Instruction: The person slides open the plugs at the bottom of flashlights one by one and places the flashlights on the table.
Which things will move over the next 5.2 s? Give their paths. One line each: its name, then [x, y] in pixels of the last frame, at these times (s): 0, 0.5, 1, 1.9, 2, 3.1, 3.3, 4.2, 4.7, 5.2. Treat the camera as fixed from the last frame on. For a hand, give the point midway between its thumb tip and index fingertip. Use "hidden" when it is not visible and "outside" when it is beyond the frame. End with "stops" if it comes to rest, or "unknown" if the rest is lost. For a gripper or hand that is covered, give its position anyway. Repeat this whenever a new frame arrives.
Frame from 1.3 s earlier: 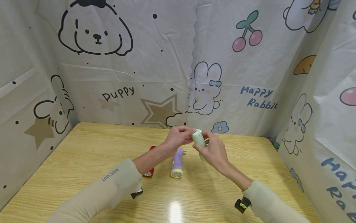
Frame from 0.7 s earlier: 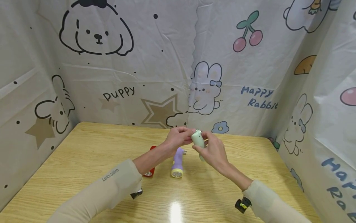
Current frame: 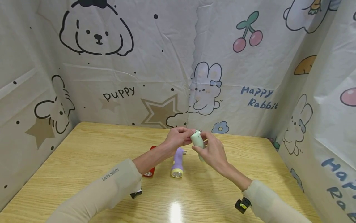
mint green flashlight: [199, 144] [199, 145] [199, 145] [199, 146] [199, 146] [202, 150] [202, 151] [203, 153] stops
left hand: [190, 131] [189, 131] [190, 131] [189, 132] [190, 132] [194, 136] [194, 137] [196, 140] stops
right hand: [191, 141] [191, 141] [191, 141] [190, 141] [190, 141] [194, 143] [194, 144] [195, 147] [196, 148] [196, 150]

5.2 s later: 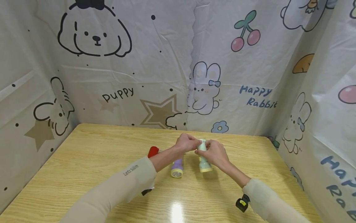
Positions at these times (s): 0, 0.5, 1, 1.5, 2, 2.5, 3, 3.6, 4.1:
left hand: [196, 142] [196, 143] [197, 145] [196, 147] [196, 149] stops

